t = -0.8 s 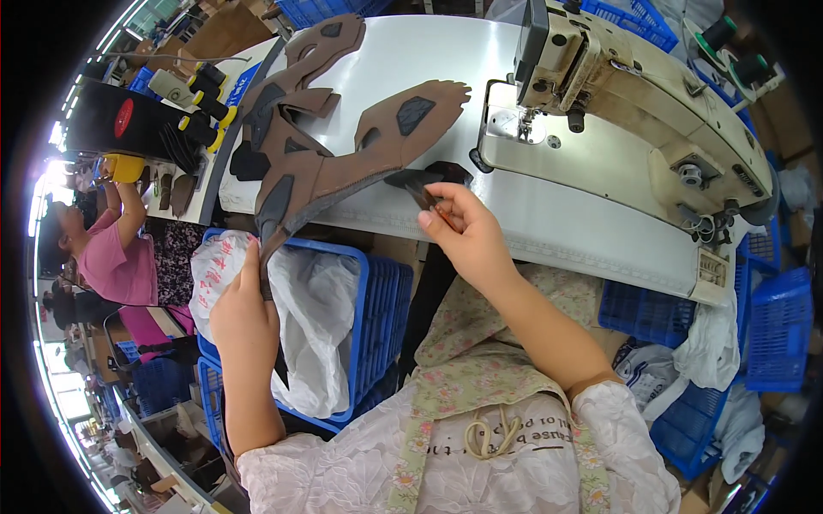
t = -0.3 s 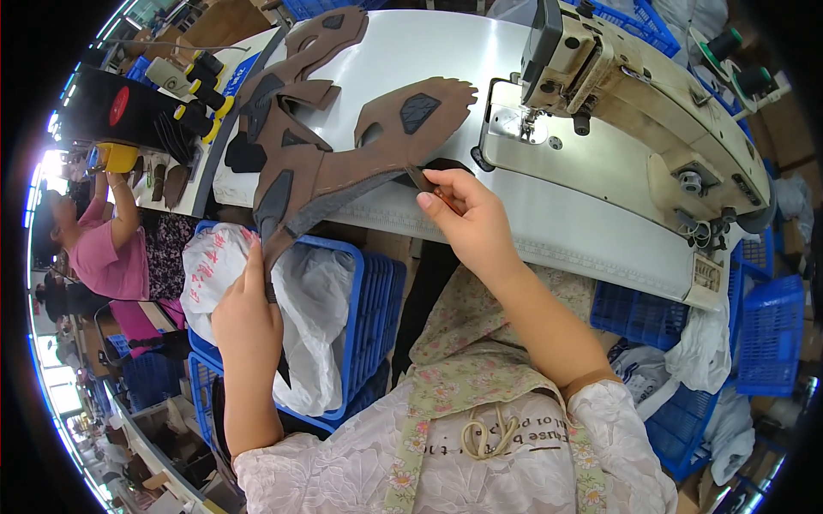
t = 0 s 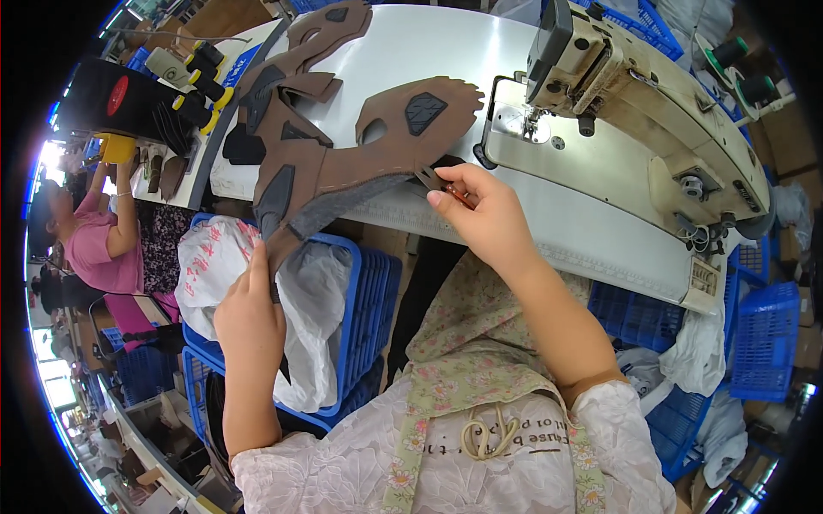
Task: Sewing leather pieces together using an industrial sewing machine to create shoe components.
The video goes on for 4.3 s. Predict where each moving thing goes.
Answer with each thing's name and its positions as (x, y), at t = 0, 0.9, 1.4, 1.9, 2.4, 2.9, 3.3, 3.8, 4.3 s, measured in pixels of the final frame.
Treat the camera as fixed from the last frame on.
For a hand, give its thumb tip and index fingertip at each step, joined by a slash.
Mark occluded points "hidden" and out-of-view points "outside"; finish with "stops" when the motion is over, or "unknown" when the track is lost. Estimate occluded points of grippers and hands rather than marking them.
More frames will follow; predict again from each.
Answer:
brown and black leather shoe upper: (329, 168) (260, 203) (247, 186) (253, 182) (311, 233) (303, 148) (278, 153) (278, 149) (233, 160)
small thread snips: (440, 185) (314, 325) (248, 334) (252, 342) (365, 350) (363, 318) (309, 320) (292, 333) (348, 362)
left hand: (260, 298)/(256, 241) (240, 224)/(245, 199) (230, 196)/(228, 180) (237, 190)/(237, 179) (303, 200)/(304, 191) (279, 178)/(279, 172) (250, 179)/(255, 172) (248, 179)/(246, 169) (189, 203)/(188, 188)
right hand: (433, 195)/(439, 177) (342, 325)/(304, 304) (277, 323)/(253, 327) (281, 330)/(254, 333) (377, 347)/(356, 346) (368, 318)/(348, 310) (323, 323)/(303, 312) (313, 333)/(293, 329) (358, 368)/(341, 367)

